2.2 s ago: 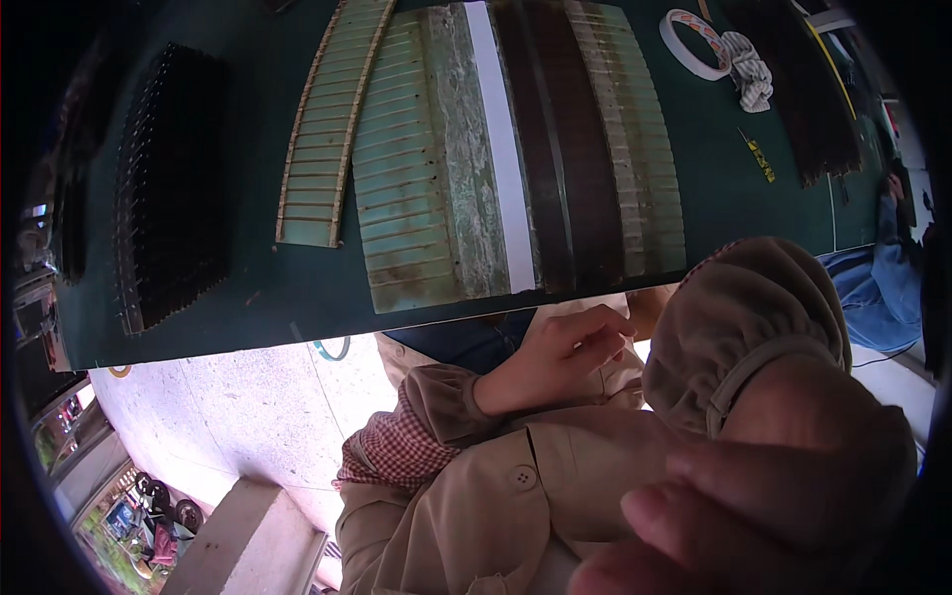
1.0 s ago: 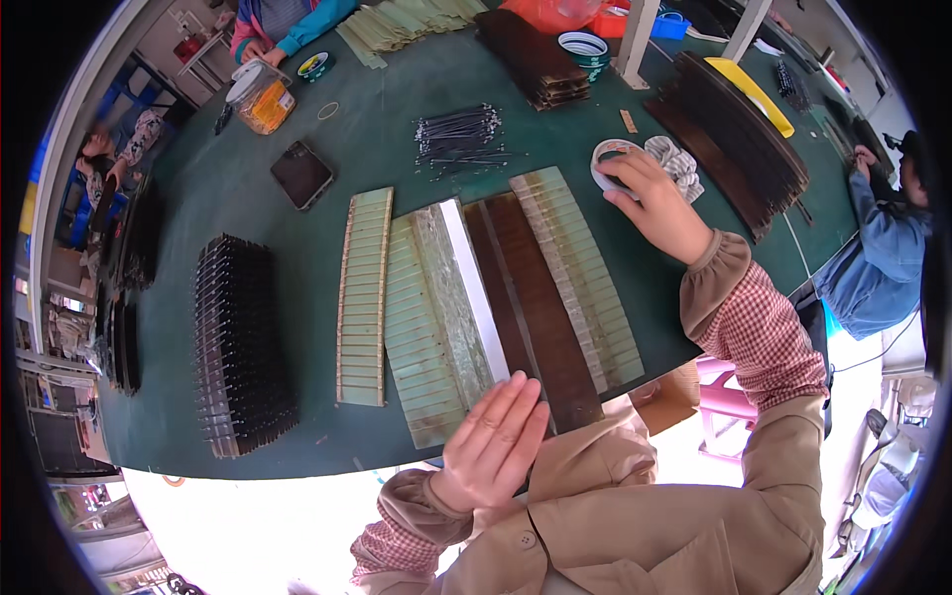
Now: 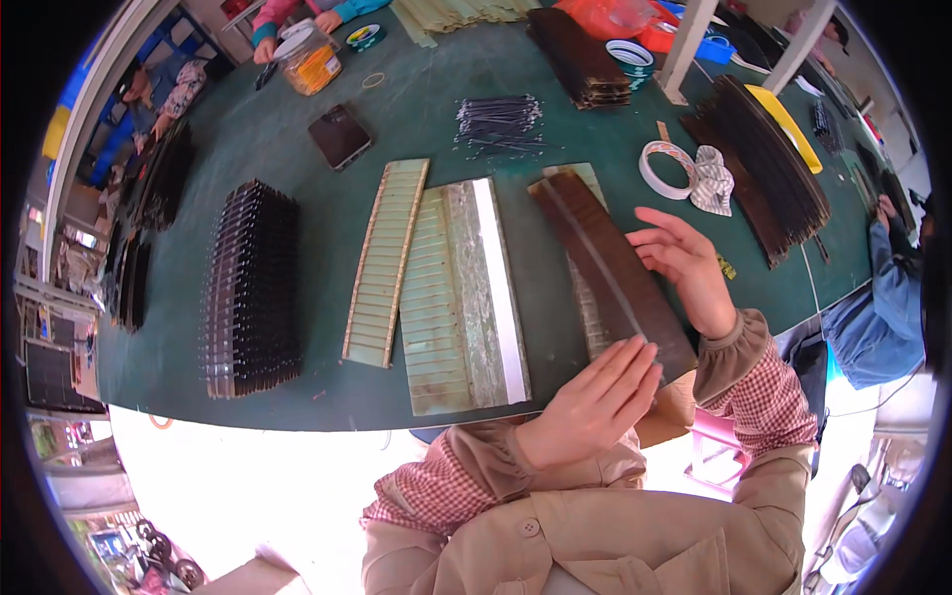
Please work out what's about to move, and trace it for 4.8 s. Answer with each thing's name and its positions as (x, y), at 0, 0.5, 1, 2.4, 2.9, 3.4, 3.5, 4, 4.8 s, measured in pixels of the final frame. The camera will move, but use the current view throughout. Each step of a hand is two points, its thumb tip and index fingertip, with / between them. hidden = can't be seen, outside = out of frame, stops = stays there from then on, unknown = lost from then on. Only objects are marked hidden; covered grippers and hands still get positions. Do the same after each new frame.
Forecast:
white tape backing strip: (501, 287) (501, 287) (501, 287) (501, 287) (498, 292) (503, 292) (502, 293) (500, 289) (703, 434)
left hand: (635, 390)/(645, 368) (555, 407)/(550, 365) (531, 408)/(527, 369) (460, 386)/(459, 370) unknown
right hand: (654, 252)/(637, 216) (560, 279)/(534, 227) (501, 260)/(489, 207) (561, 405)/(542, 389) (554, 417)/(546, 399) (544, 405)/(540, 392) (544, 397)/(539, 389) (543, 373)/(540, 367) (734, 423)/(731, 424)

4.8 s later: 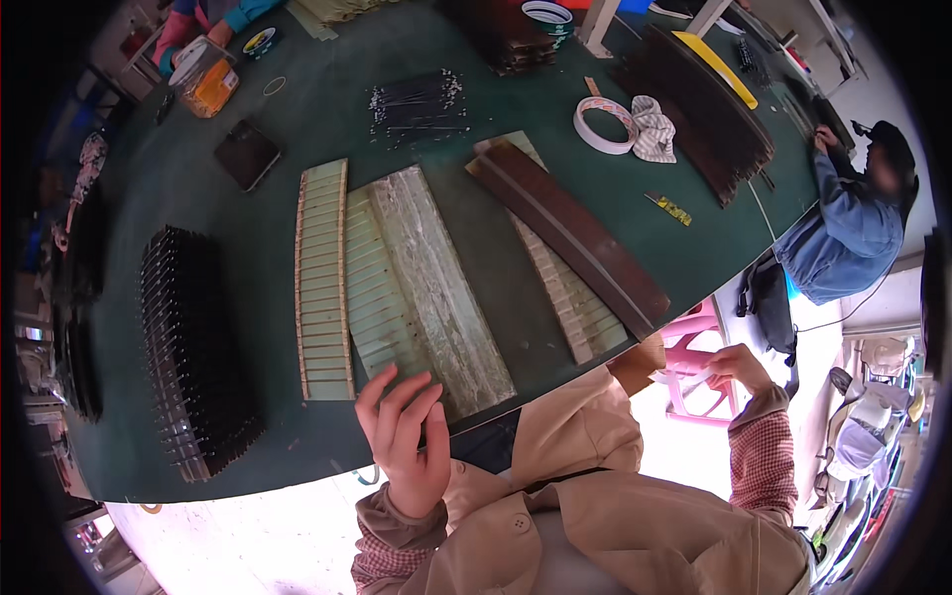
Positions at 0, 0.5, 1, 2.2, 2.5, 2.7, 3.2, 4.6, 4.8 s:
small wooden piece with holes: (592, 86) (592, 86) (592, 49) (521, 379) stops
left hand: (434, 407)/(438, 390) (423, 405)/(428, 385) (422, 409)/(422, 386) (474, 415)/(472, 389) (487, 423)/(483, 392) (495, 426)/(491, 393) (503, 428)/(503, 389) (359, 391)/(331, 356) (365, 401)/(340, 363)
right hand: (711, 361)/(708, 362) (675, 133)/(671, 138) (590, 62)/(586, 55) (543, 366)/(535, 357) (538, 371)/(530, 360) (536, 370)/(529, 359) (539, 370)/(527, 356) (331, 141)/(322, 130) (322, 129)/(310, 129)

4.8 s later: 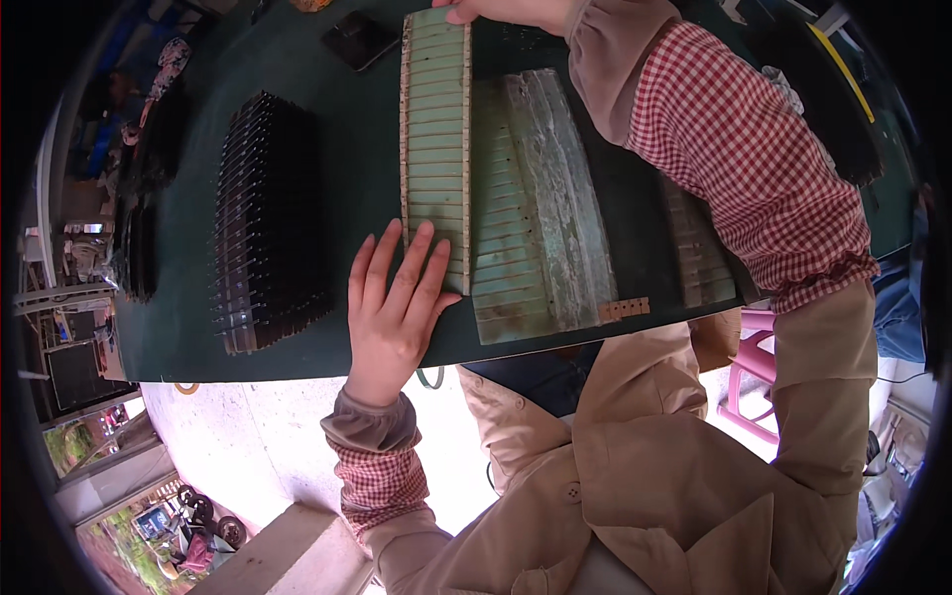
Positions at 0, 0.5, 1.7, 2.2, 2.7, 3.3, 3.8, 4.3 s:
narrow green slotted board with bamboo rails: (436, 149) (519, 192) (525, 200) (536, 197) (534, 194) (529, 193) (535, 197) (539, 202)
left hand: (453, 296)/(438, 247) (561, 346)/(557, 300) unknown
right hand: (456, 13)/(441, 13) (506, 59)/(493, 54) (530, 80)/(525, 71) (535, 104)/(526, 95) (519, 81)/(506, 71) (523, 109)/(507, 99) (545, 96)/(531, 86) (521, 75)/(505, 67)

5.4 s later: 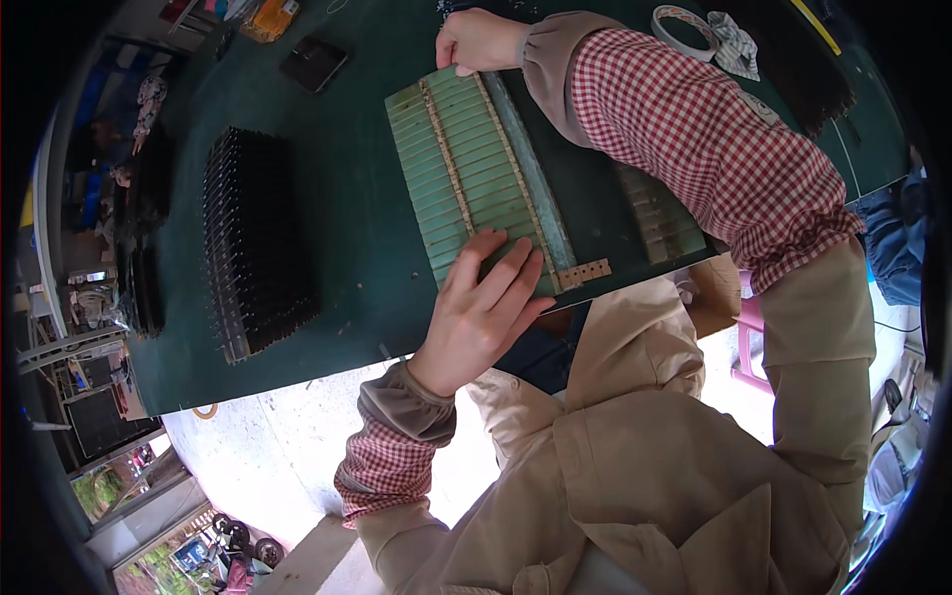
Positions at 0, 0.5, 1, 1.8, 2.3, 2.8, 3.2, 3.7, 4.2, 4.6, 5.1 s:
narrow green slotted board with bamboo rails: (485, 176) (493, 176) (484, 172) (487, 166) (477, 145) (477, 145) (471, 132) (474, 142) (474, 135) (474, 130) (472, 123)
small wooden piece with holes: (585, 272) (585, 272) (585, 268) (600, 156) (528, 116) (530, 123) (531, 124) (547, 58) (503, 65) stops
left hand: (534, 305)/(535, 259) (545, 301)/(542, 253) (521, 192)/(497, 133) (519, 211)/(497, 140) (494, 138)/(478, 94) (491, 144)/(481, 99) (488, 104)/(477, 61) (487, 111)/(475, 67) unknown
right hand: (455, 70)/(437, 64) (466, 66)/(443, 56) (612, 261)/(617, 246) (621, 153)/(630, 157) (549, 106)/(547, 109) (553, 115)/(552, 118) (547, 117)/(551, 120) (565, 64)/(563, 69) (517, 56)/(518, 61) stops

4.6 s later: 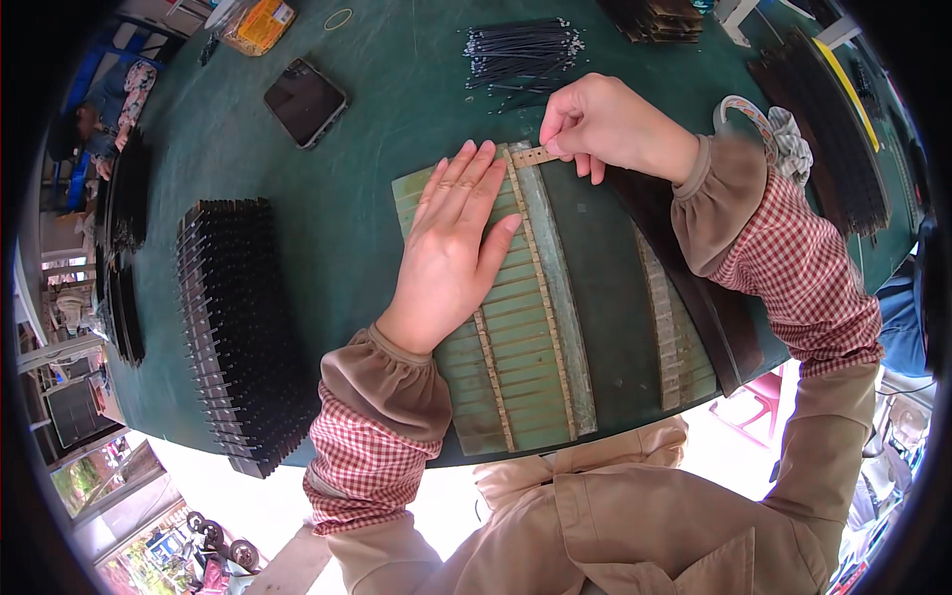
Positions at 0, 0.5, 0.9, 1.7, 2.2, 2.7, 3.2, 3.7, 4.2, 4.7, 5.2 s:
long dark brown strip stack: (687, 268) (687, 268) (687, 268) (687, 268) (687, 268) (706, 267) (424, 328) (306, 388) (381, 212) (311, 65) (210, 317)
narrow green slotted board with bamboo rails: (510, 295) (510, 293) (507, 294) (530, 325) stops
small wooden piece with holes: (534, 155) (532, 157) (532, 156) (754, 148) (809, 252) (812, 261) stops
left hand: (508, 218)/(500, 160) (506, 207)/(495, 148) (507, 205)/(496, 153) (518, 168)/(473, 88) (617, 300)/(579, 185) (521, 289)/(485, 209) (403, 270)/(499, 352) (409, 215)/(509, 333) (420, 95)/(483, 228) outside/(409, 72) (323, 70)/(390, 252)
right hand: (554, 145)/(551, 147) (553, 148)/(551, 152) (548, 144)/(548, 149) (771, 152)/(754, 138) (825, 247)/(831, 229) (709, 292)/(743, 232) (644, 416)/(695, 394) (756, 257)/(770, 232) (747, 268)/(753, 247) (744, 277)/(744, 266) (751, 274)/(749, 261)

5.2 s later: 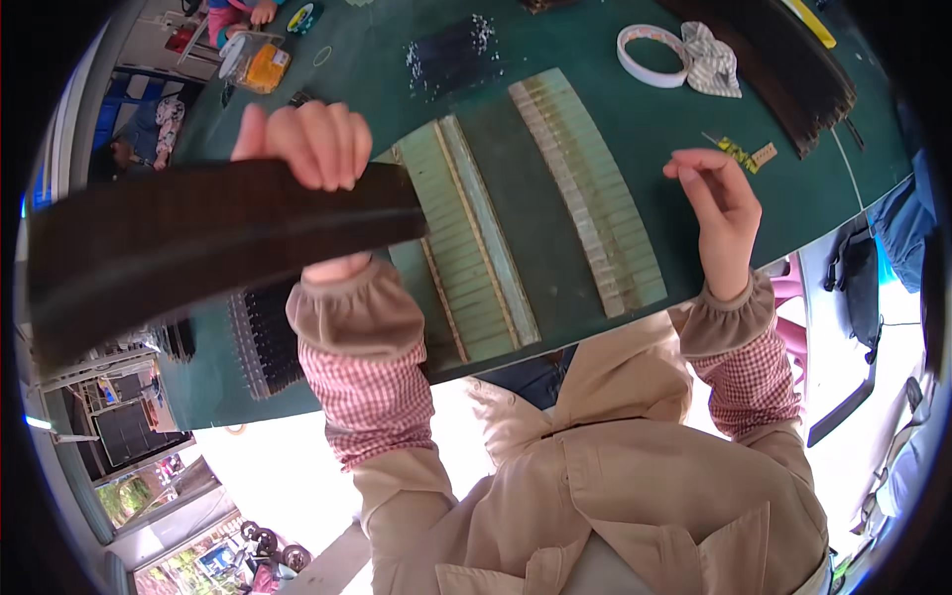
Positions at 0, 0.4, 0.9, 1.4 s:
long dark brown strip stack: (231, 238) (356, 306) (552, 259) (552, 204)
left hand: (270, 106)/(313, 181) (402, 214)/(456, 293) (570, 249)/(609, 287) (480, 246)/(475, 200)
right hand: (682, 174)/(675, 162) (677, 164)/(671, 149) (566, 220)/(550, 168) (538, 155)/(536, 112)

